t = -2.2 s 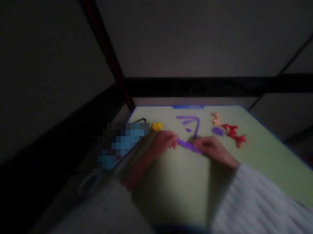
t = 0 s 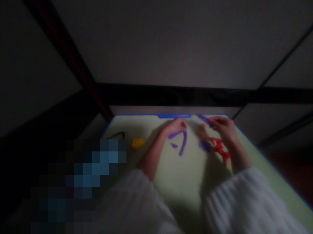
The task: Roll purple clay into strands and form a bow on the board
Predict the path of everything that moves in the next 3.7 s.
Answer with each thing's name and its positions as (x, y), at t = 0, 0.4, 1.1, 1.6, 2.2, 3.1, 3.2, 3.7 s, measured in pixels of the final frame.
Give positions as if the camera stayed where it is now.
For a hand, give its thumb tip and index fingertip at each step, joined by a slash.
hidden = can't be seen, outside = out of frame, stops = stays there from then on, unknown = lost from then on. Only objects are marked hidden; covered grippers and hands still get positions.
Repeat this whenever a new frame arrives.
wide purple clay strip: (205, 120) (205, 121) (188, 115) (189, 116) (181, 127) (188, 120) (189, 120) (190, 124)
joined purple clay strands: (181, 134) (179, 129) stops
left hand: (185, 130)/(186, 130) (184, 121)/(183, 120) (174, 126)/(172, 127) (174, 134)/(172, 130) (173, 124)/(171, 124) (165, 120)/(166, 116) (165, 119)/(168, 116) (179, 124)/(181, 125)
right hand: (208, 120)/(208, 122) (206, 121)/(207, 123) (193, 112)/(193, 112) (195, 113)/(195, 111) (185, 125)/(183, 121) (189, 117)/(190, 116) (191, 115)/(192, 117) (198, 123)/(196, 123)

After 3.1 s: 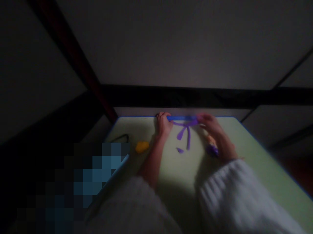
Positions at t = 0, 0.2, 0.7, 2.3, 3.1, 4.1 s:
wide purple clay strip: (194, 122) (195, 122) (196, 127) (197, 130) stops
left hand: (170, 121)/(171, 117) (170, 121)/(173, 118) (185, 126)/(186, 127) (184, 125)/(187, 127) (183, 125)/(186, 126) (183, 123)/(186, 123)
right hand: (196, 119)/(196, 118) (198, 117)/(199, 119) (205, 125)/(202, 125) (211, 127)/(207, 126) (212, 131)/(212, 127) (231, 128)/(227, 121)

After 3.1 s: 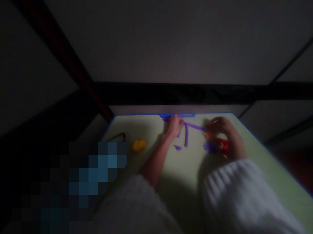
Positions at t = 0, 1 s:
right hand: (209, 128)/(209, 124) (228, 124)/(224, 118)

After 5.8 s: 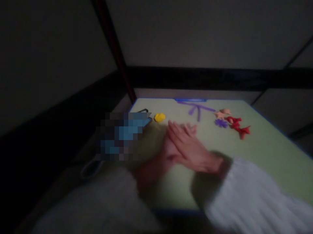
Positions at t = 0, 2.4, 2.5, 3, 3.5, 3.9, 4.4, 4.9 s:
small purple clay piece: hidden (203, 143) (202, 142) (185, 133) (187, 134) (194, 137) stops

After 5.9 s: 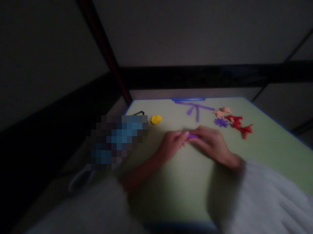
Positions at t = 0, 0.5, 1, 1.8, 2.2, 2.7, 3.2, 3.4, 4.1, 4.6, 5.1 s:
small purple clay piece: (192, 136) (192, 136) (188, 135) (189, 137) (192, 135) (191, 135) (190, 136) (188, 137) stops
left hand: (187, 133)/(185, 145) (190, 136)/(186, 144) (189, 137)/(189, 138) (186, 131)/(184, 144) (189, 135)/(187, 140) (189, 136)/(187, 138) (186, 134)/(186, 141) (186, 140)/(186, 138) (171, 124)/(174, 129) (174, 126)/(175, 130) (186, 140)/(187, 139)
right hand: (190, 140)/(188, 139) (188, 141)/(188, 139) (191, 139)/(189, 138) (188, 141)/(188, 139) (190, 138)/(188, 138) (192, 138)/(189, 137) (191, 138)/(190, 140) (191, 138)/(190, 139) (178, 156)/(175, 130) (196, 151)/(186, 136) (194, 140)/(190, 138)

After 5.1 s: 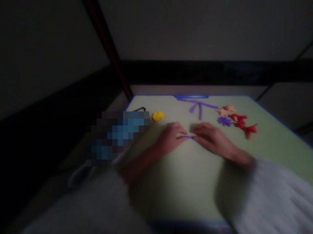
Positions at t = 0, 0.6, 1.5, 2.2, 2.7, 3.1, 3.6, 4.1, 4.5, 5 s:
small purple clay piece: (188, 136) (190, 137) (192, 137) (191, 138) (186, 141) (189, 145) (187, 145) (187, 148) (186, 150) (190, 138)
left hand: (188, 138)/(189, 137) (213, 174)/(198, 140) (196, 154)/(193, 131) (193, 162)/(189, 130) (183, 157)/(186, 127) (183, 159)/(188, 132) (182, 139)/(180, 122) (179, 134)/(177, 118) (180, 135)/(178, 121) (181, 137)/(183, 131)
right hand: (196, 138)/(192, 136) (204, 127)/(199, 122) (200, 131)/(197, 123) (198, 140)/(191, 135) (199, 150)/(191, 146) (198, 152)/(190, 149) (195, 157)/(182, 138) (195, 165)/(182, 153) (193, 162)/(182, 152) (195, 141)/(198, 144)

